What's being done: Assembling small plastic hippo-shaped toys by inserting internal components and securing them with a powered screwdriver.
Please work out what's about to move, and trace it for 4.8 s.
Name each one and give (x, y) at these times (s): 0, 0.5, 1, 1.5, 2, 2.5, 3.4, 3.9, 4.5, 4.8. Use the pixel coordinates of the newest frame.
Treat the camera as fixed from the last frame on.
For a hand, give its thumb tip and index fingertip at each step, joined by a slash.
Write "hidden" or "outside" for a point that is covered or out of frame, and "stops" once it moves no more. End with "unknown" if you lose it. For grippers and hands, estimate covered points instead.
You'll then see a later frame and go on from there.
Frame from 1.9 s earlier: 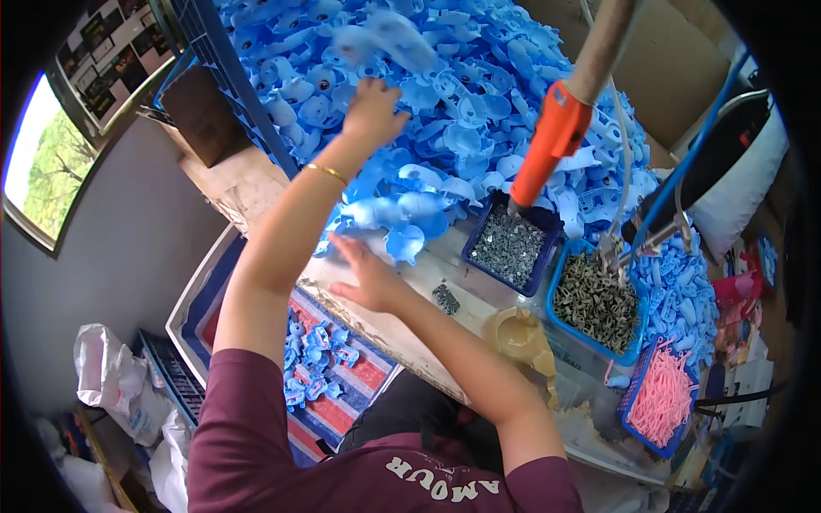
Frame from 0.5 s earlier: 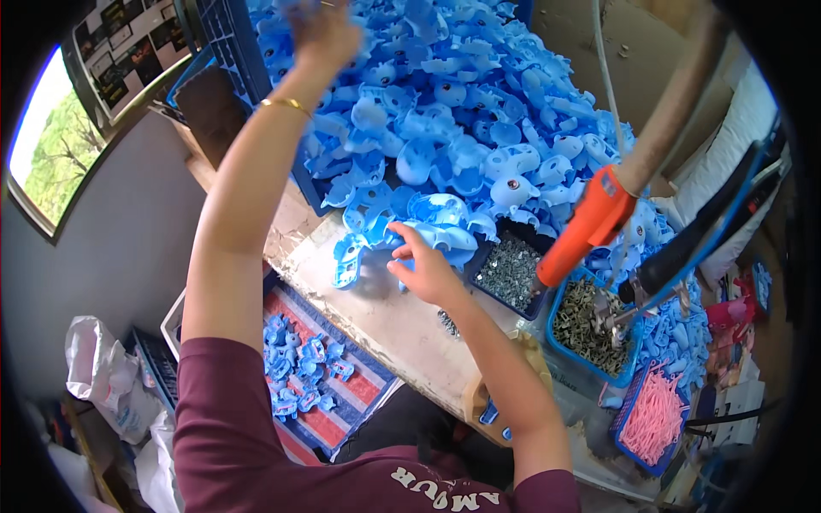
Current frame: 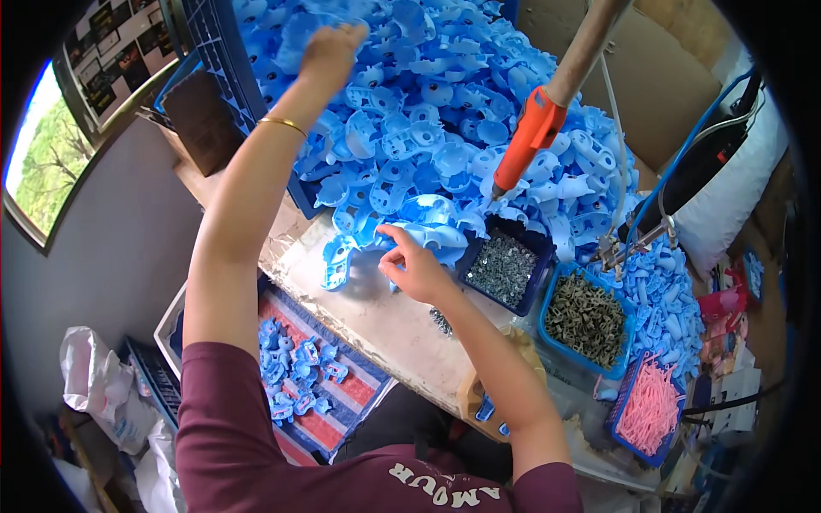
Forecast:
blue hippo half shell: (305, 38) (426, 139) (416, 279) (461, 317) (473, 322) (503, 335) (513, 385) (507, 381) (511, 385) (511, 387)
blue hippo half shell: hidden hidden hidden (397, 24) (458, 91) (450, 151) hidden hidden hidden hidden
left hand: (342, 51)/(354, 38) (381, 182)/(391, 168) (347, 278)/(363, 277) (417, 72)/(423, 42) (439, 134)/(467, 123) (418, 203)/(433, 165) (475, 400)/(496, 372) (470, 411)/(492, 372) (496, 415)/(519, 376) (494, 414)/(517, 378)
right hand: (382, 267)/(380, 229) (378, 282)/(378, 241) (430, 287)/(461, 243) (464, 339)/(479, 293) (472, 350)/(485, 303) (498, 366)/(512, 333) (515, 421)/(537, 378) (513, 421)/(532, 376) (516, 424)/(537, 389) (514, 426)/(534, 389)

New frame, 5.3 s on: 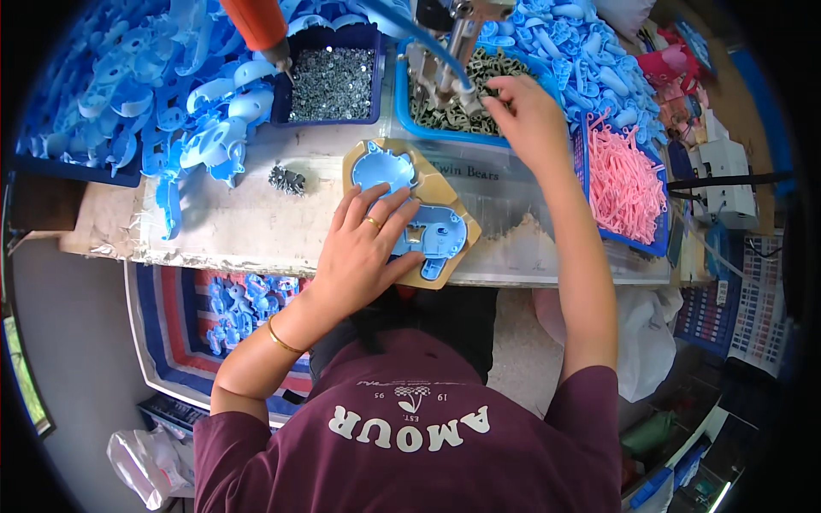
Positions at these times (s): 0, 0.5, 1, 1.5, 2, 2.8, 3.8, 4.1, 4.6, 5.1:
olive forked plastic piece: (484, 94) (474, 144) (440, 213) (433, 215) (419, 206) (407, 221) (396, 230) (402, 227) (388, 223) (388, 223)
pink plastic lever: hidden hidden hidden (633, 134) (441, 215) (416, 227) stops
orange electric screwdriver: (257, 21) (257, 21) (257, 21) (257, 21) (257, 21) (257, 21) (257, 21) (257, 21) (257, 21) (375, 1)
left hand: (417, 257)/(414, 203) (439, 227)/(440, 171) (440, 225)/(451, 205) (431, 216)/(433, 206) (415, 189)/(415, 196) (404, 201)/(407, 211) (386, 259)/(394, 232) unknown
right hand: (495, 99)/(497, 88) (492, 135)/(486, 131) (578, 144)/(577, 138) (631, 140)/(634, 145) (450, 224)/(451, 213) (424, 231)/(421, 220) (436, 235)/(439, 229) (441, 232)/(445, 229) (317, 108)/(336, 26) (300, 44)/outside

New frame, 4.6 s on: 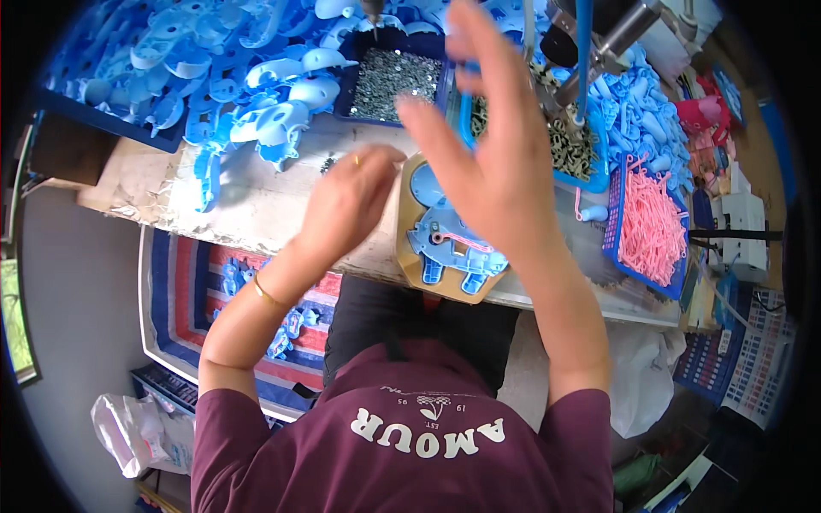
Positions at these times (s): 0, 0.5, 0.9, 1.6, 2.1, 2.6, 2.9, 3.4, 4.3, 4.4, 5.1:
small silver screw: hidden hidden hidden (475, 203) (483, 231) (492, 245) stops
orange electric screwdriver: (372, 6) (449, 13) (496, 28) (558, 90) (581, 113) (575, 155) (581, 157) (571, 158) hidden hidden (390, 50)
black auto-feed screwdriver with blue hose: (590, 32) (590, 32) (590, 32) (590, 32) (590, 32) (590, 32) (590, 32) (590, 32) hidden hidden (572, 134)
left hand: (391, 181)/(401, 164) (412, 112)/(411, 96) (413, 103)/(409, 102) (468, 218)/(462, 208) (466, 238)/(466, 213) (462, 265)/(462, 247) (463, 265)/(459, 249) (464, 263)/(460, 247) (437, 270)/(453, 237) (438, 270)/(453, 236) (443, 273)/(443, 247)
right hand: (404, 108)/(440, 34) (392, 41)/outside (438, 72)/(456, 23) (491, 147)/(475, 80) (489, 171)/(485, 113) (504, 197)/(506, 157) (507, 201)/(510, 159) (500, 200)/(508, 167) unknown

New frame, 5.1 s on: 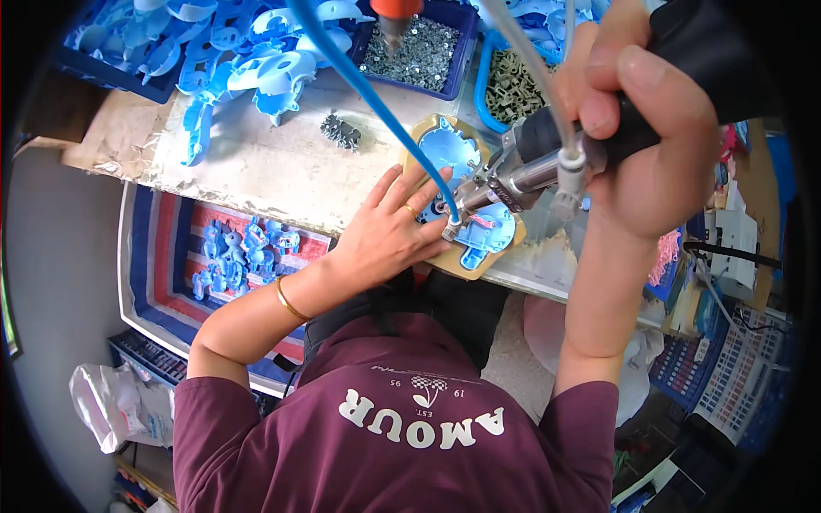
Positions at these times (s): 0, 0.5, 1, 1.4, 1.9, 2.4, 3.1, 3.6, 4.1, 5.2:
blue hippo half shell: (467, 199) (471, 197) (276, 271) hidden hidden hidden hidden hidden hidden hidden
blue hippo half shell: (272, 71) (272, 71) (272, 71) (272, 71) (272, 71) (272, 71) (272, 71) (261, 52) (430, 181) (468, 198)
small blue toy leg: hidden hidden (630, 103) (619, 116) (514, 206) (483, 228) (471, 256) stops
small blue toy leg: hidden hidden hidden hidden hidden (589, 59) (438, 227) (434, 225) hidden hidden
black auto-feed screwdriver with blue hose: (622, 115) (712, 84) (590, 8) stops
left hand: (439, 245)/(440, 219) (433, 239)/(443, 218) (252, 299)/(247, 254) (424, 273)/(456, 230) (475, 248)/(510, 229) (451, 269)/(477, 246) (323, 179)/(333, 153) (217, 82)/(216, 46) (418, 230)/(413, 200) (464, 246)/(482, 194)

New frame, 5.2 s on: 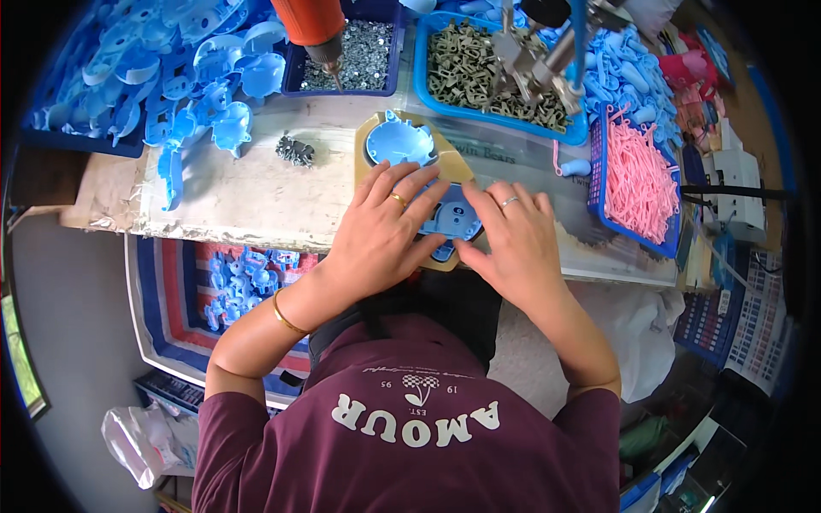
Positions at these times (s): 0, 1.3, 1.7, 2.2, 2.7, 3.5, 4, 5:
olive forked plastic piece: hidden (496, 175) (456, 201) (442, 207) (435, 209) (428, 209) (430, 224) (401, 206)
pink plastic lever: hidden hidden hidden (656, 174) (626, 177) (463, 207) (449, 225) (419, 203)
left hand: (439, 239)/(445, 183) (462, 211)/(463, 163) (440, 204)/(441, 189) (429, 212)/(427, 201) (425, 191)/(429, 190) (425, 191)/(424, 196) (432, 200)/(435, 210) (396, 241)/(405, 210)
right hand: (465, 243)/(467, 190) (500, 170)/(493, 161) (595, 171)/(593, 158) (644, 180)/(647, 177) (634, 168)/(633, 167) (484, 218)/(491, 215) (448, 240)/(446, 217) (419, 207)/(425, 200)

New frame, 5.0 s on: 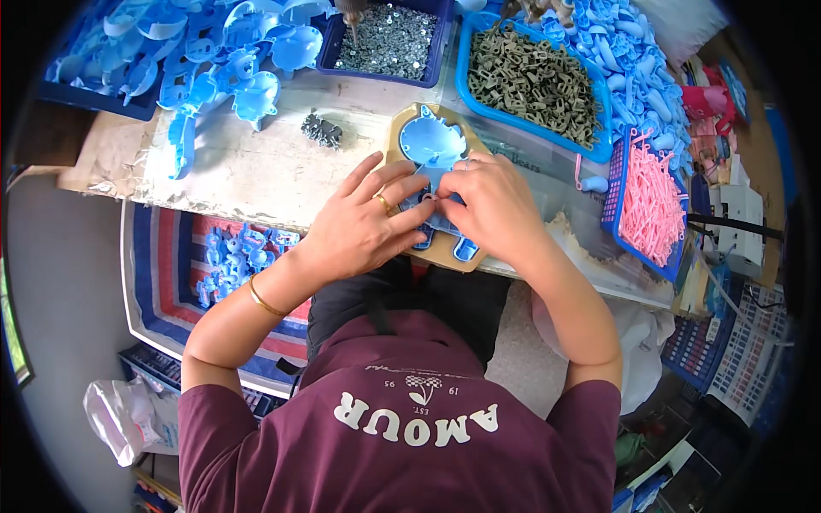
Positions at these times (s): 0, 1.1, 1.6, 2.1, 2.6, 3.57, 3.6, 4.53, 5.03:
pink plastic lever: (436, 199) (446, 200) (467, 206) stops
small silver screw: hidden hidden hidden hidden (420, 72) (494, 216) (494, 217) (488, 213) (484, 213)
orange electric screwdriver: (351, 9) (351, 9) (395, 6) (500, 15) (517, 19) (596, 115) (596, 115) (595, 122) (575, 70)
left hand: (415, 236)/(429, 206) (423, 239)/(427, 206) (375, 127)/(374, 117) (396, 67)/(380, 58) (401, 83)/(401, 75) (473, 233)/(471, 199) (471, 235)/(471, 201) (465, 236)/(467, 210) (452, 236)/(460, 207)
right hand: (442, 204)/(450, 198) (469, 209)/(475, 201) outside outside (453, 16)/outside (549, 148)/(506, 111) (547, 146)/(507, 111) (525, 146)/(516, 131) (544, 131)/(516, 97)

